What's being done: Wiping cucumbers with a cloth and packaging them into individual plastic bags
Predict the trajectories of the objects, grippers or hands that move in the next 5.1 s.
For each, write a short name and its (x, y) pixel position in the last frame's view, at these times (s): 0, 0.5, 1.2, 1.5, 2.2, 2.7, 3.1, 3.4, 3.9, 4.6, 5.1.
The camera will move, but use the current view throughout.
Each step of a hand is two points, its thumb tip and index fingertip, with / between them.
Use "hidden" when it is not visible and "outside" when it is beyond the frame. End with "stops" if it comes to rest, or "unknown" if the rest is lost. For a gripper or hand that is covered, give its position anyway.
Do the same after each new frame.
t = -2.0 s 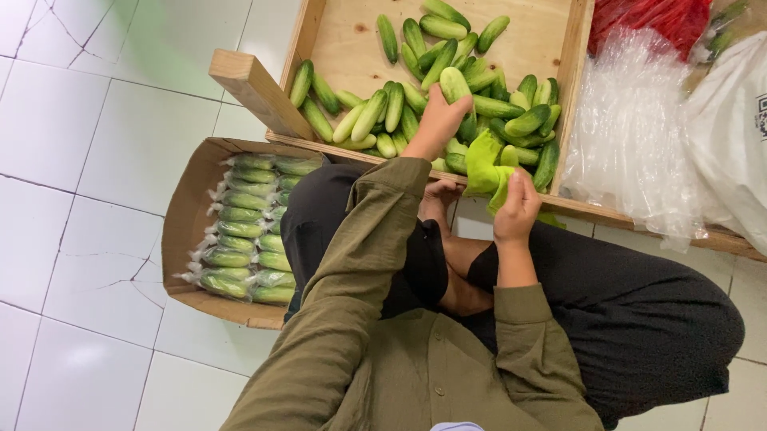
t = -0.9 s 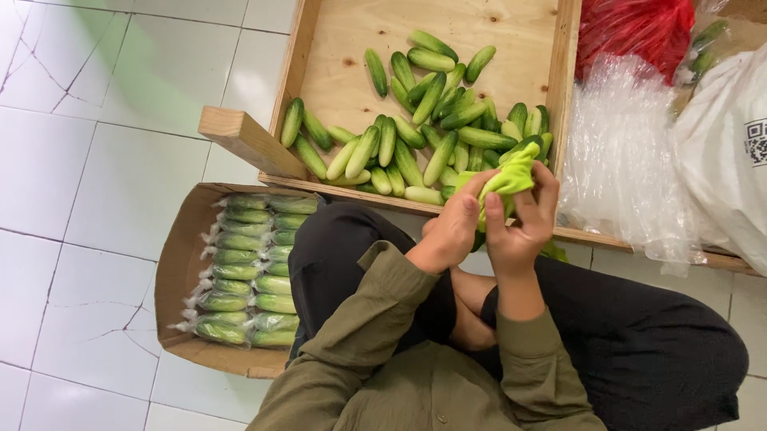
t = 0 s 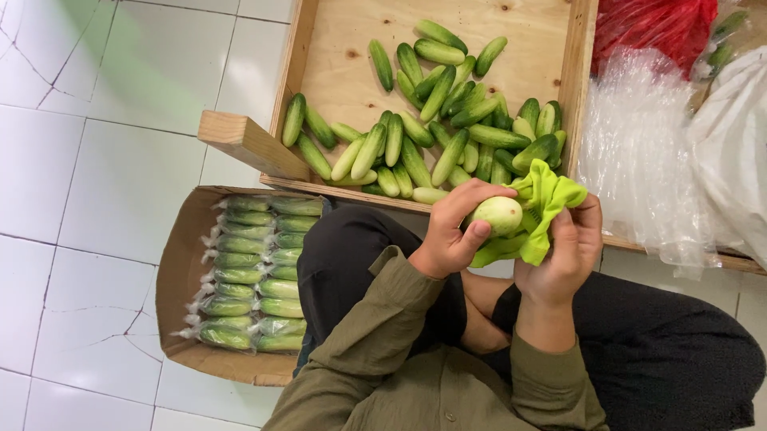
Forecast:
pale green cucumber: (496, 219) (471, 196) (457, 182) (469, 197) (471, 198) (445, 175) (462, 179) (457, 177) (459, 183) (464, 191) (452, 178)
lime green cloth: (539, 210) (496, 195) (467, 219) (492, 174) (489, 168) (459, 206) (478, 177) (457, 205) (471, 188) (483, 175) (463, 207)
left hand: (486, 228)/(513, 191) (444, 178)/(478, 168) (438, 161)/(458, 156) (458, 166)/(472, 161) (469, 170)/(468, 157) (421, 151)/(434, 136) (447, 159)/(459, 148) (445, 158)/(457, 147) (451, 163)/(464, 159) (461, 162)/(468, 162) (436, 157)/(448, 161)
right hand: (563, 208)/(563, 199) (493, 203)/(488, 195) (459, 224)/(460, 228) (491, 177)/(497, 169) (491, 170)/(486, 163) (459, 211)/(461, 208) (479, 181)/(478, 174) (456, 209)/(455, 209) (468, 192)/(466, 185) (483, 180)/(484, 173) (462, 208)/(461, 206)

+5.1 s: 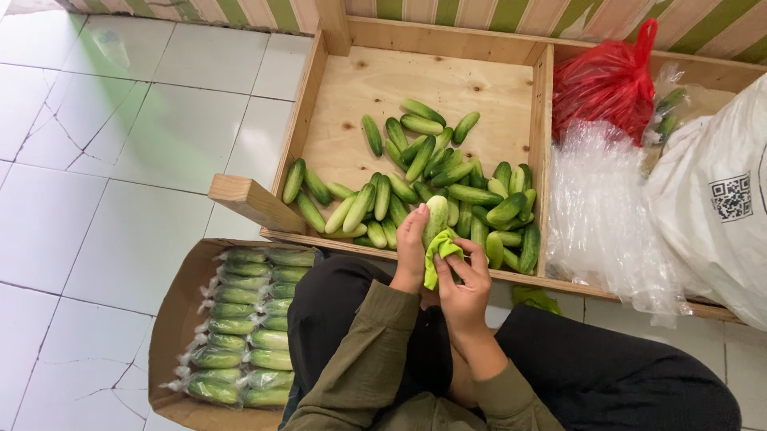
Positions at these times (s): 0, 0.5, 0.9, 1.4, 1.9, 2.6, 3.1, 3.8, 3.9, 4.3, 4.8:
pale green cucumber: (435, 227) (445, 237) (432, 226) (441, 235) (435, 225) (442, 234) (445, 240) (438, 230) (446, 227) (439, 224) (427, 236)
lime green cloth: (441, 251) (458, 227) (438, 253) (455, 223) (446, 258) (451, 235) (462, 236) (455, 253) (450, 247) (446, 234) (453, 256)
left hand: (420, 209)/(431, 212) (439, 211)/(451, 215) (415, 201)/(427, 200) (431, 209)/(443, 209) (414, 200)/(437, 196) (430, 209)/(446, 202) (431, 211)/(452, 206) (420, 207)/(434, 190) (433, 214)/(445, 199) (424, 216)/(431, 203) (409, 213)/(412, 203)
right hand: (440, 252)/(439, 251) (456, 230)/(457, 226) (434, 254)/(435, 252) (452, 227)/(449, 227) (443, 258)/(441, 261) (452, 238)/(444, 249) (458, 229)/(439, 246) (452, 263)/(445, 259) (440, 258)/(440, 255) (436, 245)/(436, 238) (450, 267)/(451, 261)

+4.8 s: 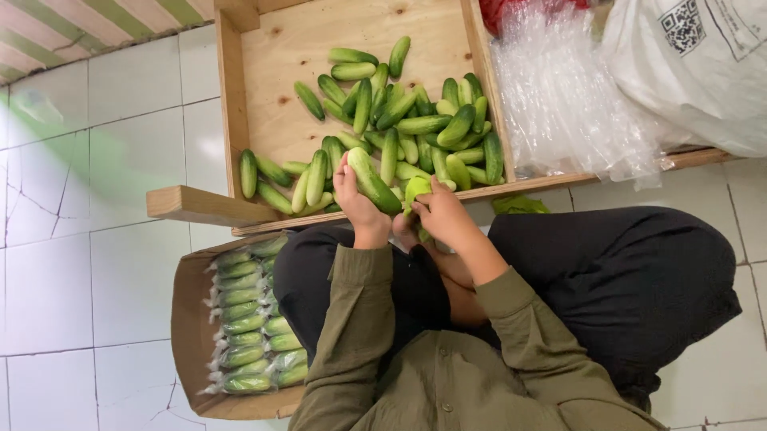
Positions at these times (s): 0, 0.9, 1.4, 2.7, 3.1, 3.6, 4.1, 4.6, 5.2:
pale green cucumber: (374, 182) (544, 204) (547, 205) (523, 208) (489, 248) (488, 206) (510, 173) (490, 188) (496, 204)
lime green cloth: (416, 193) (432, 209) stops
clear plastic bag: hidden hidden hidden (482, 152) (444, 212) (425, 189) (431, 175) (427, 189) (433, 182)
left hand: (346, 165)/(348, 154) (555, 169)/(565, 159) (575, 151)/(573, 152) (469, 225)/(457, 188) (413, 176)/(438, 161) (422, 181)/(416, 173) (424, 192)/(420, 187) (430, 198)/(425, 185) (427, 197)/(416, 179)
right hand: (413, 204)/(416, 199) (529, 207)/(538, 189) (533, 210)/(540, 187) (509, 219)/(500, 190) (482, 279)/(462, 235) (469, 239)/(472, 169) (491, 220)/(536, 160) (489, 227)/(505, 164) (498, 242)/(504, 183)

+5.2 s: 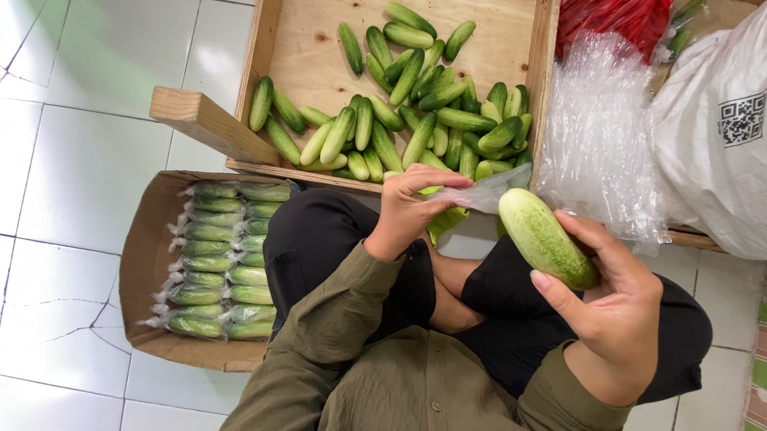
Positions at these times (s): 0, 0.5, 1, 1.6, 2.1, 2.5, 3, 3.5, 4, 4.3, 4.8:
pale green cucumber: (548, 238) (556, 233) (539, 249) (530, 220) (466, 201) (450, 198) (444, 196) (437, 194) (435, 192) (417, 194) (412, 190)
clear plastic bag: (482, 192) (474, 195) (461, 188) (474, 203) (463, 201) (460, 197) (460, 210) (452, 137) (424, 130) (399, 135) (385, 130)
left hand: (469, 205)/(466, 183) (471, 213)/(450, 194) (456, 195)/(435, 179) (473, 221)/(474, 191) (473, 228)/(463, 194) (470, 234)/(461, 190) (471, 238)/(473, 200) (474, 199)/(471, 182) (435, 186)/(452, 158) (416, 165)/(429, 147) (403, 160)/(417, 148)
right hand: (536, 276)/(563, 220) (541, 268)/(572, 212) (527, 280)/(541, 228) (523, 235)/(562, 206) (459, 225)/(483, 174) (477, 203)/(485, 210) (492, 207)/(500, 217) (505, 197)/(501, 161) (462, 219)/(451, 207) (450, 228)/(440, 203) (465, 218)/(453, 201)

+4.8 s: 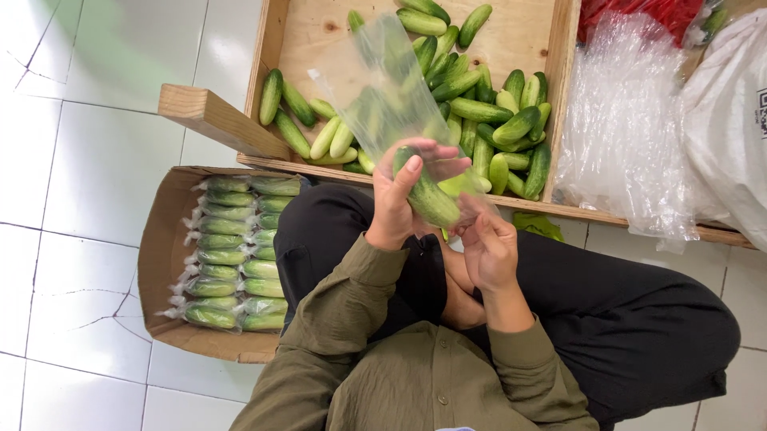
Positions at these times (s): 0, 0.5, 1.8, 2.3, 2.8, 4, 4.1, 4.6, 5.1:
pale green cucumber: (425, 189) (437, 197) (440, 210) (438, 226) (441, 257) (451, 266) (451, 267) (457, 262) (465, 235)
clear plastic bag: (398, 126) (406, 127) (410, 167) (432, 172) (492, 225) (504, 235) (506, 237) (511, 231) (513, 223)
left hand: (416, 159)/(431, 145) (417, 151)/(436, 147) (422, 174)/(440, 159) (445, 166)/(457, 189) (503, 238)/(488, 252) (514, 233)/(490, 259) (519, 235)/(492, 259) (527, 237)/(501, 258) (521, 248)/(527, 218)
right hand: (481, 216)/(468, 198) (482, 219)/(480, 182) (471, 216)/(442, 213) (466, 211)/(458, 197) (486, 221)/(504, 223) (571, 201)/(559, 204) (571, 203)/(569, 193) (598, 211)/(584, 215) (570, 207)/(568, 203)

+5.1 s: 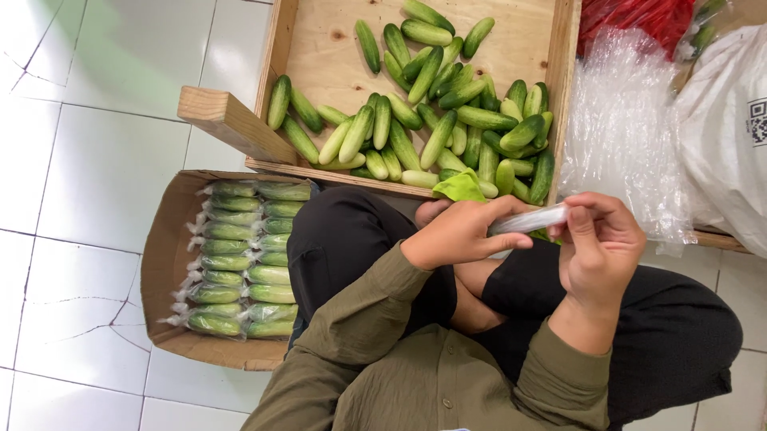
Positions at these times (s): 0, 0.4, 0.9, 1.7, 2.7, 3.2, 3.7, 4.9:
pale green cucumber: (472, 234) (477, 214) (497, 246) hidden (469, 217) (483, 207) (483, 207) (489, 227)
clear plastic bag: (518, 223) (515, 206) (499, 235) (462, 187) (478, 186) (488, 194) (494, 198) (502, 213)
left hand: (527, 246)/(531, 217) (505, 210)/(507, 196) (507, 213)/(502, 208) (468, 190)/(461, 186) (484, 183)/(484, 179) (493, 200)/(492, 190) (496, 200)/(499, 192) (501, 211)/(506, 201)
right hand: (574, 206)/(571, 203) (559, 204)/(573, 193) (501, 204)/(497, 196) (446, 213)/(441, 211) (491, 189)/(493, 189) (496, 201)/(502, 201) (499, 196)/(512, 176) (507, 204)/(516, 208)

